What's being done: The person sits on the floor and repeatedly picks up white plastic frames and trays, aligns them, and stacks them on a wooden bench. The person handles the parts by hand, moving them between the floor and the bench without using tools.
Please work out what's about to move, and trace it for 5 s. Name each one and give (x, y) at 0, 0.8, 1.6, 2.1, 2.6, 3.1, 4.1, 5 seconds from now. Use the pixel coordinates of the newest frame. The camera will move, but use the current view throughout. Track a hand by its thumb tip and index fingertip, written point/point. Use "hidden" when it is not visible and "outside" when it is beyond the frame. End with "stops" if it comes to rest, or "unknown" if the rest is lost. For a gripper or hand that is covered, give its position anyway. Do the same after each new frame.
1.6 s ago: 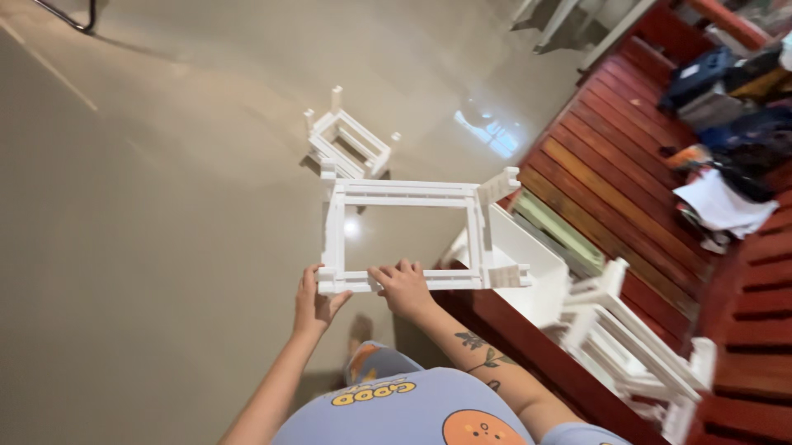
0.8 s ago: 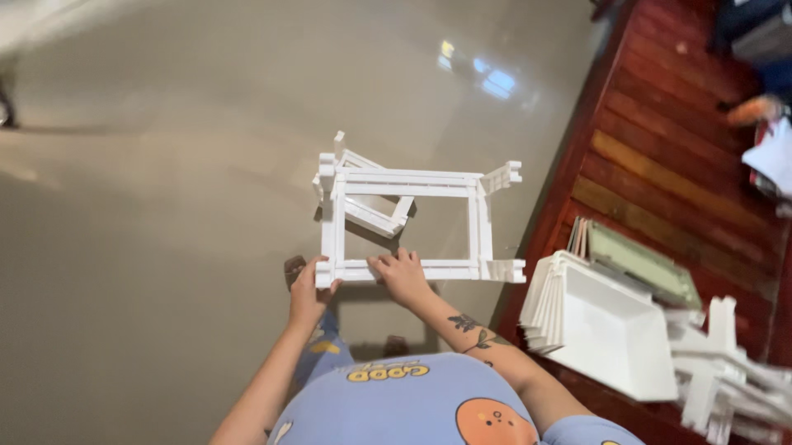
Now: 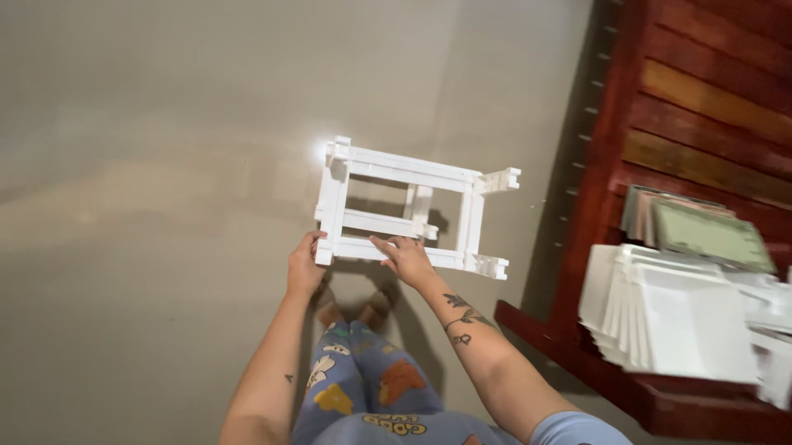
white plastic rack frame: (403, 210) (367, 206) (366, 219) (373, 210) (375, 208) (380, 213) (387, 216) (392, 218)
white plastic rack base: (381, 205) (381, 205) (381, 205) (381, 205) (381, 205) (381, 205) (381, 205) (376, 229)
left hand: (331, 254)/(325, 234) (300, 249)/(293, 223) (295, 254)/(292, 227) (298, 252)/(299, 225) (298, 222)/(300, 225) (307, 226)/(311, 227) (309, 226)/(314, 224) (307, 253)/(307, 248)
right hand: (383, 263)/(373, 238) (352, 254)/(343, 232) (327, 249)/(331, 235) (310, 223)/(329, 234) (306, 225)/(327, 234) (316, 232)/(328, 236) (326, 232)/(333, 234) (323, 232)/(337, 211)

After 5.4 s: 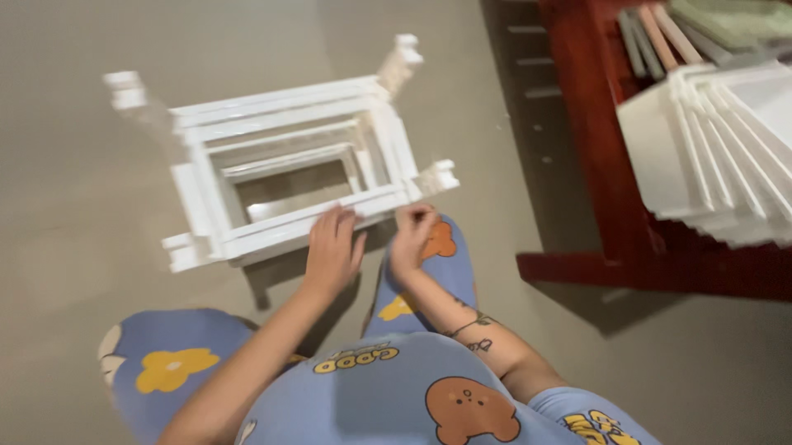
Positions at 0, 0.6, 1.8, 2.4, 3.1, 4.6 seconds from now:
white plastic rack frame: (297, 168) (276, 168) (216, 160) (231, 172) (238, 168) (238, 118)
white plastic rack base: (295, 183) (295, 183) (228, 182) (245, 189) (250, 190) (277, 190)
left hand: (360, 238)/(352, 217) (382, 196)/(357, 207) (290, 233)/(293, 198) (248, 243)/(243, 234) (273, 257)/(269, 254) (301, 202)/(264, 163)
right hand: (398, 208)/(403, 205) (380, 179)/(382, 196) (350, 179)/(346, 177) (310, 226)/(307, 222) (305, 254)/(297, 241) (370, 165)/(346, 170)

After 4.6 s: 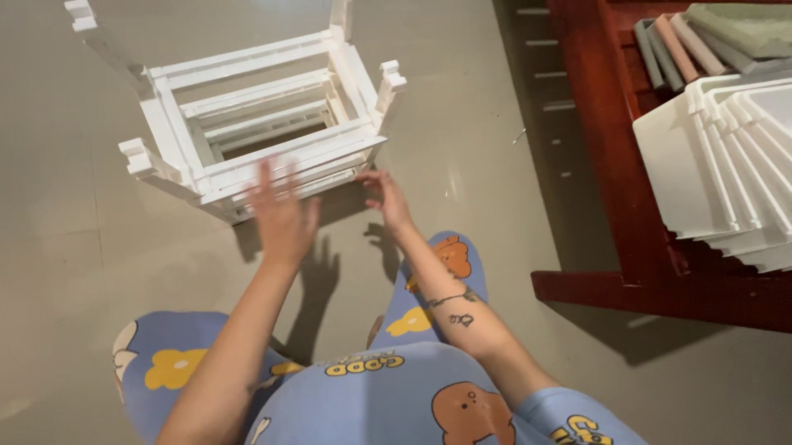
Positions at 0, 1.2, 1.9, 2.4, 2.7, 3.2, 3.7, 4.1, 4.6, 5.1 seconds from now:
white plastic rack frame: (262, 117) (283, 195) (286, 183) (304, 148) stops
left hand: (315, 201)/(283, 161) (378, 262)/(357, 249) (390, 239)/(369, 236) (354, 253)/(337, 210) (379, 276)/(358, 210) (606, 337)/(627, 252) outside outside outside outside
right hand: (383, 171)/(361, 175) (361, 222)/(362, 216) (366, 206)/(365, 211) (390, 272)/(382, 252) (419, 248)/(416, 179) (719, 293)/outside outside outside outside outside/(790, 164)

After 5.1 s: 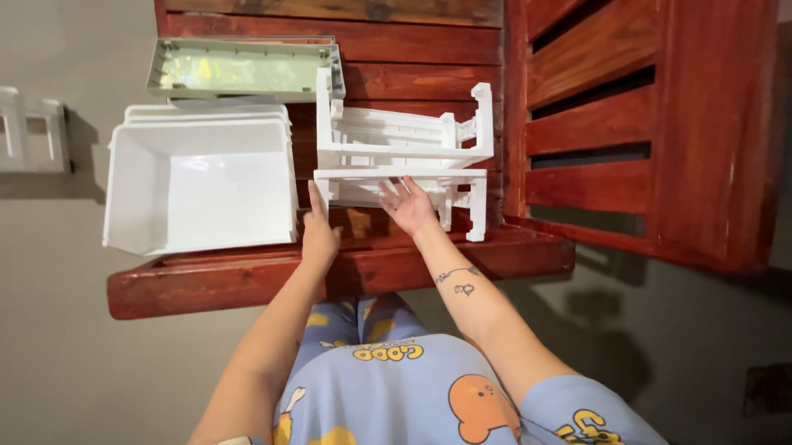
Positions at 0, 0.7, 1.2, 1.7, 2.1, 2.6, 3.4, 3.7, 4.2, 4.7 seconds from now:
white plastic rack frame: (398, 188) (347, 205) outside outside outside outside outside (3, 129) (26, 133) (34, 136)
left hand: (337, 232)/(308, 183) (234, 275)/(195, 229) outside outside outside outside outside outside outside (11, 196)/outside
right hand: (407, 178)/(398, 175) (357, 194)/(347, 183) outside outside outside outside outside (13, 183)/outside (34, 188)/(10, 166) (32, 189)/(1, 168)

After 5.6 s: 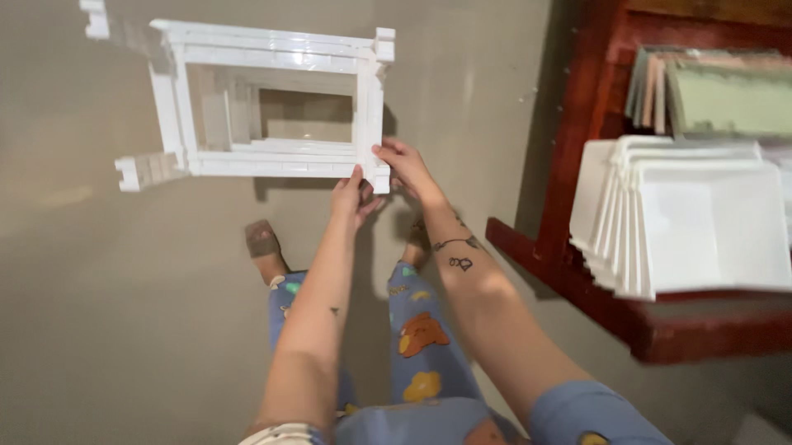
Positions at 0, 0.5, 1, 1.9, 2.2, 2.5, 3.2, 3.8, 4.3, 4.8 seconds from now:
white plastic rack frame: (285, 111) (285, 111) (285, 111) (255, 152) (249, 157) (267, 151) (277, 150) (285, 135) (269, 166) (260, 167)
white plastic rack base: (303, 117) (303, 117) (303, 117) (273, 148) (259, 161) (272, 155) (276, 164) (279, 146) (270, 165) (262, 168)
white plastic rack frame: (275, 101) (273, 116) (274, 125) (257, 130) (252, 141) (276, 132) (286, 128) (291, 125) (278, 160) (263, 155)
left hand: (359, 173)/(361, 174) (354, 175)/(357, 174) (356, 180)/(361, 185) (273, 231)/(285, 231) (335, 200)/(335, 197) (339, 206)/(327, 208) (337, 210)/(342, 210) (308, 216)/(316, 218) (326, 211)/(310, 223) (333, 215)/(286, 220)
right hand: (382, 153)/(379, 147) (369, 158)/(370, 153) (370, 172)/(376, 171) (374, 207)/(369, 199) (361, 155)/(354, 149) (371, 176)/(374, 169) (359, 200)/(357, 205) (359, 141)/(362, 136) (395, 176)/(382, 177) (375, 191)/(371, 194)

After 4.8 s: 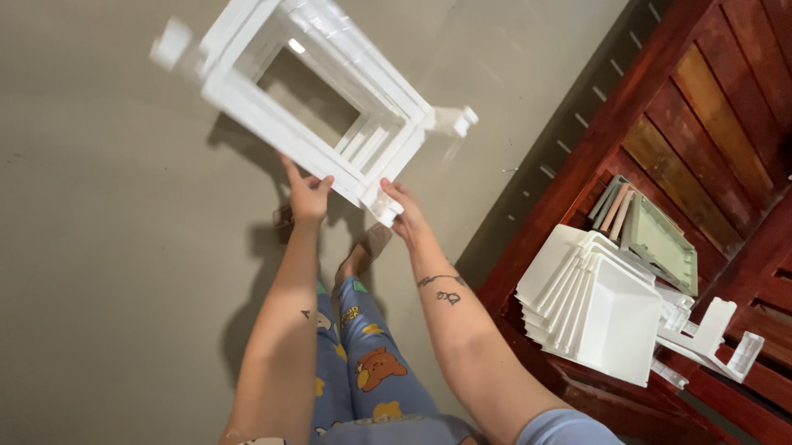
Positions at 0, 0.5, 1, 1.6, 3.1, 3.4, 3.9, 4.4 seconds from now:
white plastic rack frame: (317, 99) (328, 86) (324, 99) (357, 87) (369, 118) (350, 109) (380, 108) (380, 108)
white plastic rack base: (309, 101) (320, 91) (317, 104) (344, 95) (360, 126) (343, 119) (366, 117) (366, 117)
white plastic rack frame: (317, 91) (329, 76) (325, 94) (360, 80) (376, 113) (359, 101) (397, 115) (397, 115)
left hand: (331, 182)/(284, 163) (343, 188)/(344, 193) (337, 199)/(334, 208) (328, 175)/(337, 176) (358, 206)/(360, 218) (369, 210)/(352, 193) (468, 356)/(491, 324) outside
right hand: (385, 180)/(377, 182) (374, 182)/(366, 188) (396, 173)/(391, 168) (380, 175)/(373, 169) (372, 213)/(373, 197) (394, 216)/(407, 190) (504, 335)/(563, 309) outside

